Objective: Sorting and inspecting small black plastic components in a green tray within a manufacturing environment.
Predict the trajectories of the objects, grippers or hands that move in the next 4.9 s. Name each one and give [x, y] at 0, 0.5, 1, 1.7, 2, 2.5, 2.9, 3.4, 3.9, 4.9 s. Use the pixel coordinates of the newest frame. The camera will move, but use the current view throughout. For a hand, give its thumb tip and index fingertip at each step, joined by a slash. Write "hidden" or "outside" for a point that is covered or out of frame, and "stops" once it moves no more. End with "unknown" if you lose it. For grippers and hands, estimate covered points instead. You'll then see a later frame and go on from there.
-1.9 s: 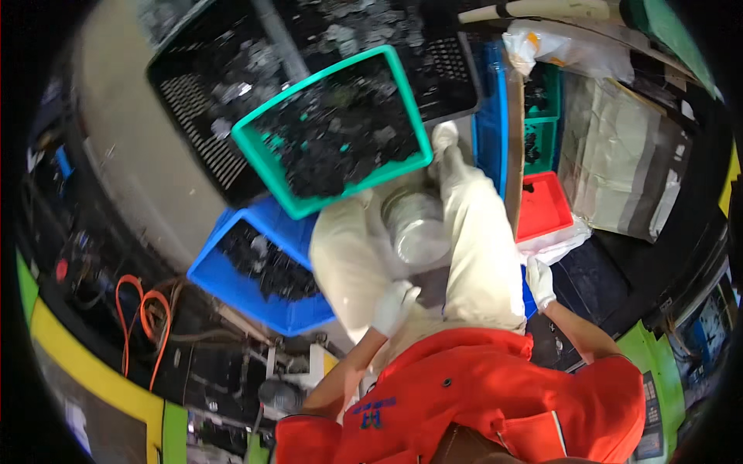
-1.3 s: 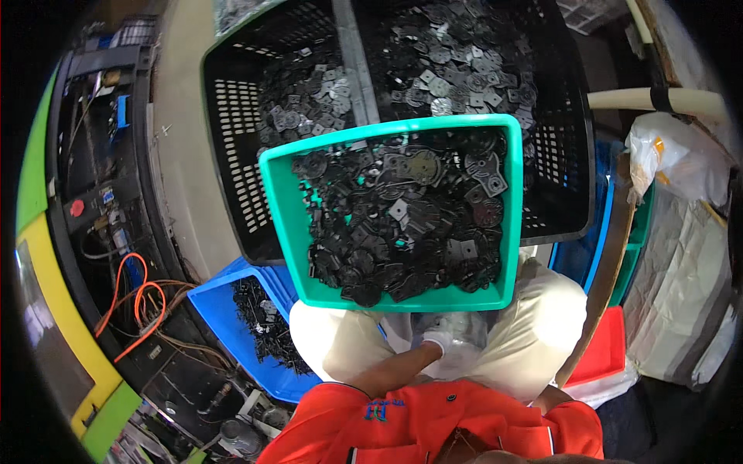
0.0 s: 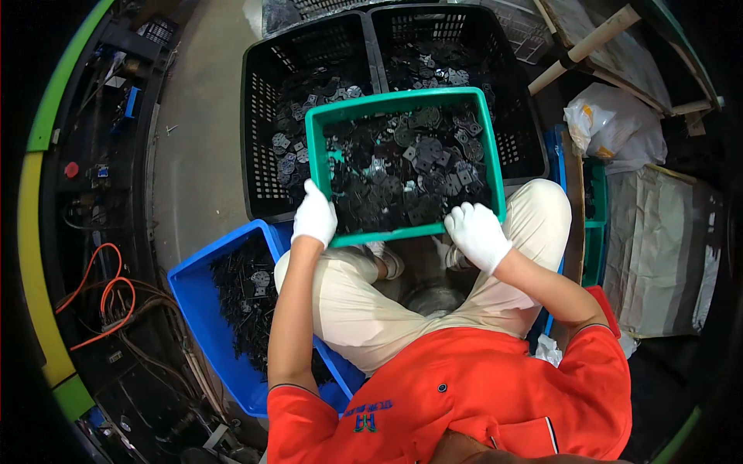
green plastic tray: [404, 165] [409, 185] [408, 177] stops
flat black plastic part: hidden hidden [418, 150] [405, 134] [395, 131] [396, 130] [400, 144] [397, 148] [399, 145] hidden
left hand: [328, 203]/[311, 187] [337, 227]/[320, 213] [406, 151]/[405, 123] [403, 151]/[402, 141] [397, 146]/[397, 137] [402, 143]/[395, 133] [391, 134]/[388, 121] [384, 138]/[387, 134] [388, 139]/[388, 131] [408, 161]/[399, 150]
right hand: [457, 230]/[458, 226] [436, 142]/[430, 130] [426, 162]/[419, 154] [419, 149]/[412, 151] [408, 147]/[404, 140] [412, 147]/[411, 142] [411, 155]/[413, 147] [411, 157]/[411, 149] [413, 153]/[412, 156] [433, 128]/[429, 131]

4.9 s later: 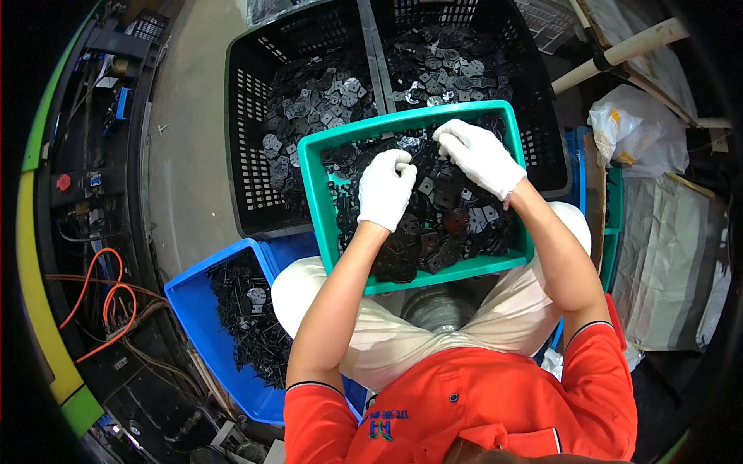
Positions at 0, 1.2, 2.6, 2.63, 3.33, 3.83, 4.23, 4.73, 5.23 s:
flat black plastic part: hidden [412, 133] [407, 138] [406, 138] [404, 136] [406, 136] [361, 125] hidden hidden
left hand: [415, 170]/[405, 157] [408, 155]/[393, 132] [399, 151]/[389, 129] [399, 151]/[389, 129] [399, 150]/[390, 127] [400, 148]/[392, 125] [348, 140]/[336, 120] [210, 312]/[195, 306] [371, 188]/[365, 173]
right hand: [446, 136]/[441, 137] [426, 151]/[427, 151] [419, 161]/[422, 158] [419, 161]/[422, 157] [419, 159]/[420, 153] [422, 154]/[419, 152] [431, 139]/[421, 142] [433, 130]/[423, 134] [392, 166]/[389, 157]

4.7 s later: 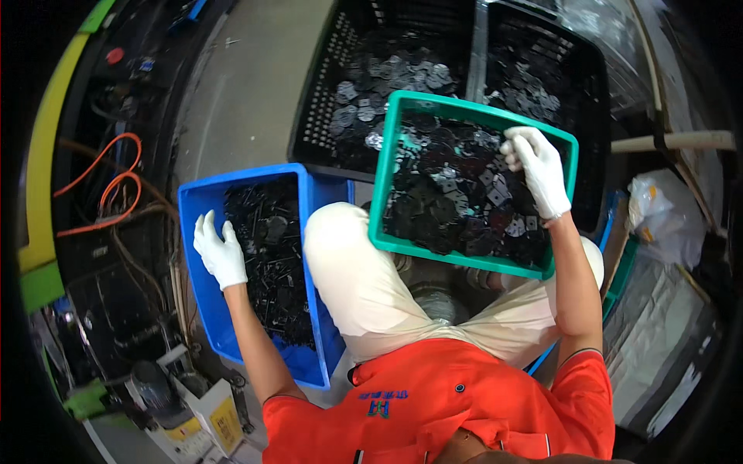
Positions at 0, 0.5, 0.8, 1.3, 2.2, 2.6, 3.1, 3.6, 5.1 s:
flat black plastic part: hidden [447, 151] [458, 161] [467, 134] [492, 127] hidden hidden hidden hidden
left hand: [226, 222]/[213, 211] [434, 164]/[434, 149] [442, 151]/[459, 142] [442, 131]/[440, 111] [400, 132]/[393, 104] [435, 155]/[444, 131] [434, 140]/[441, 129] [441, 120]/[440, 103] [445, 134]/[451, 126]
right hand: [514, 136]/[503, 136] [462, 153]/[461, 145] [469, 145]/[456, 157] [476, 156]/[470, 146] [493, 147]/[488, 143] [478, 85]/[472, 85] [479, 137]/[465, 140] [470, 142]/[465, 134] [468, 135]/[465, 130]

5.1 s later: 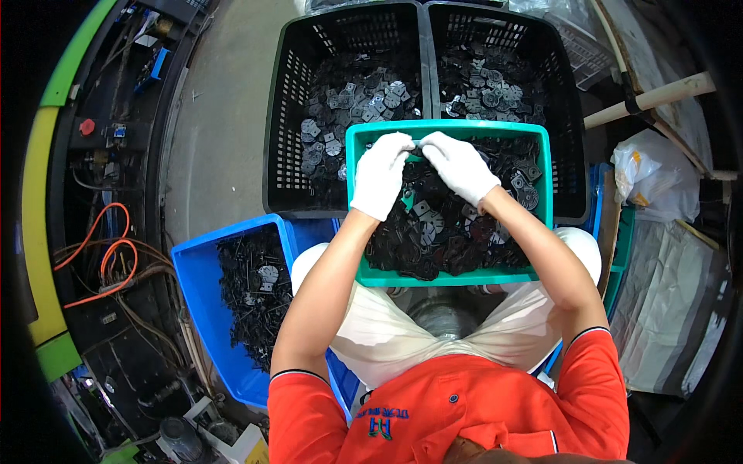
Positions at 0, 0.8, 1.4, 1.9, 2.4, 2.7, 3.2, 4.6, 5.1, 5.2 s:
flat black plastic part: hidden hidden hidden [424, 160] [420, 139] [422, 132] hidden hidden hidden hidden
flat black plastic part: hidden hidden hidden hidden hidden hidden hidden [421, 128] [423, 128] [406, 122]
left hand: [406, 156]/[410, 146] [402, 137]/[396, 121] [406, 174]/[407, 158] [414, 163]/[419, 148] [410, 143]/[414, 128] [405, 136]/[407, 119] [393, 165]/[392, 140] [416, 141]/[413, 121] [412, 133]/[401, 111] [396, 128]/[384, 108]
right hand: [429, 152]/[426, 146] [429, 152]/[422, 147] [493, 98]/[480, 99] [440, 155]/[436, 147] [441, 149]/[435, 143] [440, 147]/[433, 146] [493, 96]/[478, 99] [438, 143]/[434, 139] [599, 194]/[589, 196] [586, 235]/[577, 234]

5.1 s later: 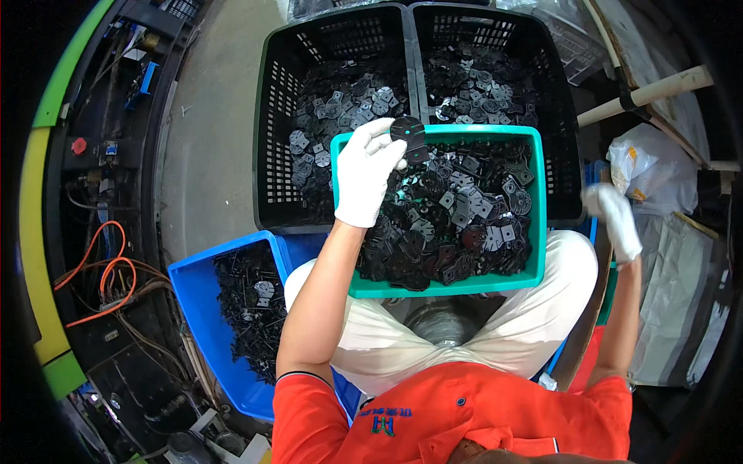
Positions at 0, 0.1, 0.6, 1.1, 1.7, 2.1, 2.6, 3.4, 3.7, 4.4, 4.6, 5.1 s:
flat black plastic part: [409, 137] [391, 132] [320, 124] [311, 129] hidden hidden hidden hidden hidden hidden hidden hidden
flat black plastic part: hidden hidden hidden hidden [414, 177] [435, 177] [423, 146] hidden hidden hidden hidden hidden
flat black plastic part: hidden hidden hidden hidden hidden hidden hidden hidden [449, 163] [436, 149] [433, 150] [435, 155]
left hand: [397, 144]/[386, 121] [380, 139]/[368, 118] [315, 129]/[301, 114] [303, 135]/[280, 122] [419, 187]/[416, 168] [426, 176]/[432, 156] [406, 158]/[412, 128] [436, 187]/[434, 163] [433, 177]/[430, 165] [433, 158]/[425, 135] [430, 158]/[421, 136] [429, 150]/[428, 134]
right hand: [595, 194]/[584, 196] [583, 235]/[574, 234] [542, 219]/[532, 218] [551, 221]/[543, 219] [606, 218]/[595, 209] [463, 175]/[444, 185] [440, 162]/[439, 161] [469, 168]/[470, 166] [460, 166]/[460, 175] [453, 165]/[449, 154] [450, 167]/[447, 158] [446, 174]/[450, 173]

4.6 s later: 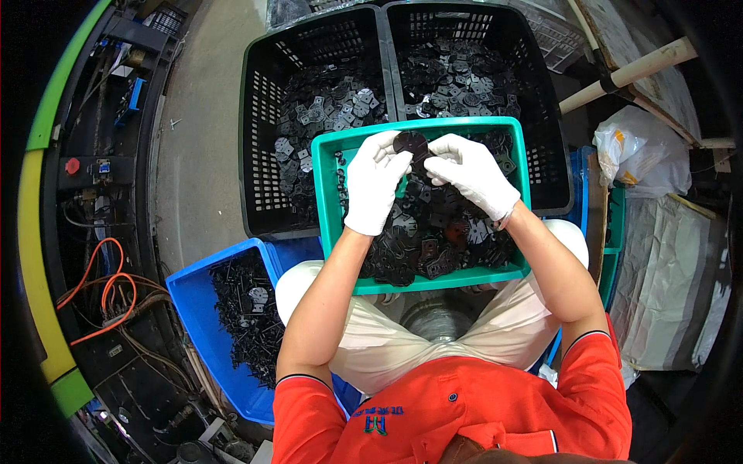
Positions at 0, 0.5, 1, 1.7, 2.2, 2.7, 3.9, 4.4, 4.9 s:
green plastic tray: [421, 204] [421, 204] [421, 204] [443, 202] [428, 217] [425, 225] stops
flat black plastic part: [412, 148] [414, 153] [412, 163] [218, 293] hidden hidden hidden hidden hidden
flat black plastic part: hidden hidden hidden hidden hidden [439, 218] [450, 233] [475, 229] hidden
left hand: [409, 156]/[399, 135] [406, 148]/[405, 133] [393, 148]/[398, 144] [353, 180]/[336, 166] [342, 205]/[321, 192] [420, 210]/[417, 192] [428, 245]/[425, 222] [413, 246]/[410, 236] [398, 253]/[399, 243]
right hand: [429, 164]/[427, 156] [425, 171]/[431, 170] [425, 182]/[434, 175] [238, 307]/[248, 296] [475, 238]/[475, 229] [439, 232]/[457, 232] [468, 262]/[461, 245] [487, 250]/[482, 233] [503, 225]/[502, 204]

